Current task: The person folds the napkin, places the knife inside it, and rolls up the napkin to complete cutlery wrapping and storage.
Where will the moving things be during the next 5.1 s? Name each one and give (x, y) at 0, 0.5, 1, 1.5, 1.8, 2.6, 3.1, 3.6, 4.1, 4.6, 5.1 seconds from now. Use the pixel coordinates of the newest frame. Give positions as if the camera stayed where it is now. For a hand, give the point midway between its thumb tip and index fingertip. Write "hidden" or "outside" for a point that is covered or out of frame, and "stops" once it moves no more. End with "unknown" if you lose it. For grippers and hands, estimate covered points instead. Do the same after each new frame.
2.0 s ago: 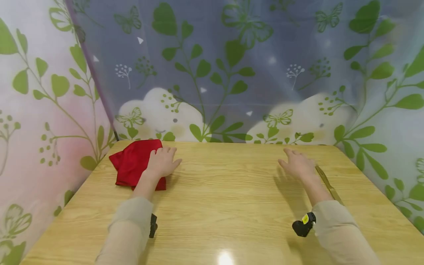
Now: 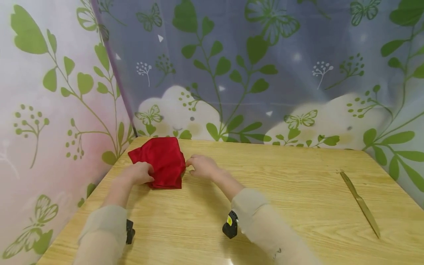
red cloth napkin: (162, 160) (162, 161) (175, 163) (186, 164) (191, 168) (208, 163) (213, 157) (225, 159) (235, 166) (238, 167) (241, 169)
left hand: (157, 175) (159, 174) (168, 176) (169, 171) (168, 158) (169, 160) (175, 144) (186, 144) (197, 153) (202, 158) (202, 159)
right hand: (191, 167) (182, 170) (194, 172) (206, 158) (209, 153) (227, 140) (247, 133) (256, 138) (266, 149) (263, 155) (275, 169)

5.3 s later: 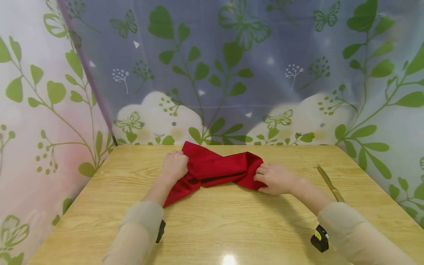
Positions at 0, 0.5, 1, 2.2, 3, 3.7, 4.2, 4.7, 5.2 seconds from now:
red cloth napkin: (219, 169) (219, 169) (219, 170) (216, 162) (216, 162) (214, 159) (212, 157) (213, 156) (215, 146)
left hand: (185, 163) (186, 164) (186, 164) (211, 173) (198, 158) (179, 149) (166, 151) (162, 143) (153, 126)
right hand: (255, 182) (248, 183) (245, 177) (245, 144) (258, 139) (270, 137) (278, 134) (286, 135) (302, 115)

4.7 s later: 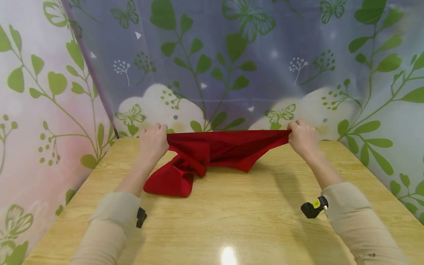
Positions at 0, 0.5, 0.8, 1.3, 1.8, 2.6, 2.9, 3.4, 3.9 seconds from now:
red cloth napkin: (215, 150) (217, 141) (225, 137) (233, 151) (234, 162) (233, 164) (233, 165) stops
left hand: (164, 137) (155, 120) (153, 110) (166, 117) (169, 137) (179, 139) (182, 143) (202, 157) (210, 178)
right hand: (288, 130) (305, 110) (322, 97) (321, 110) (302, 131) (287, 136) (283, 138) (274, 156) (271, 181)

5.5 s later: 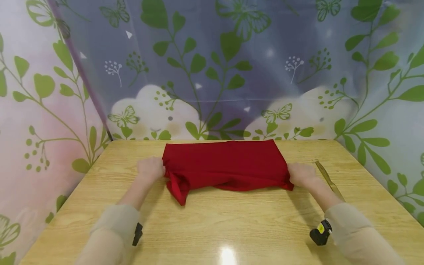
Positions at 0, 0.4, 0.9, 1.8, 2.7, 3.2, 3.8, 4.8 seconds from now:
red cloth napkin: (226, 166) (224, 167) (225, 168) (223, 163) (216, 167) (215, 167) (213, 164) (215, 163)
left hand: (164, 167) (188, 183) (185, 196) (171, 181) (154, 183) (150, 182) (152, 170) (183, 189)

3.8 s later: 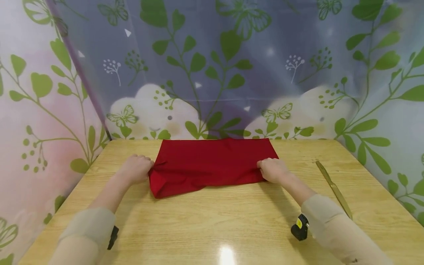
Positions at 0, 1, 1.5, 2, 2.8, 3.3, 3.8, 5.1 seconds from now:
left hand: (151, 170) (183, 190) (183, 187) (175, 175) (176, 168) (184, 173) (192, 181) (188, 187)
right hand: (258, 168) (246, 176) (247, 168) (251, 162) (247, 162) (248, 169) (251, 172) (263, 161)

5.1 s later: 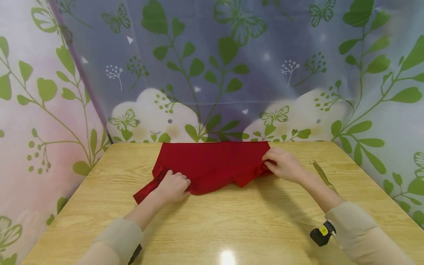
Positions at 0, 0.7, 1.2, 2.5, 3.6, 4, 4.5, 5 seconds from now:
red cloth napkin: (213, 166) (215, 170) (217, 171) (217, 171) (218, 173) (218, 179) (219, 184) (221, 190)
left hand: (188, 188) (188, 188) (187, 182) (181, 183) (174, 188) (180, 203) (178, 213) (179, 224)
right hand: (261, 162) (272, 177) (257, 196) (246, 205) (283, 184) (292, 194) (297, 208) (298, 222)

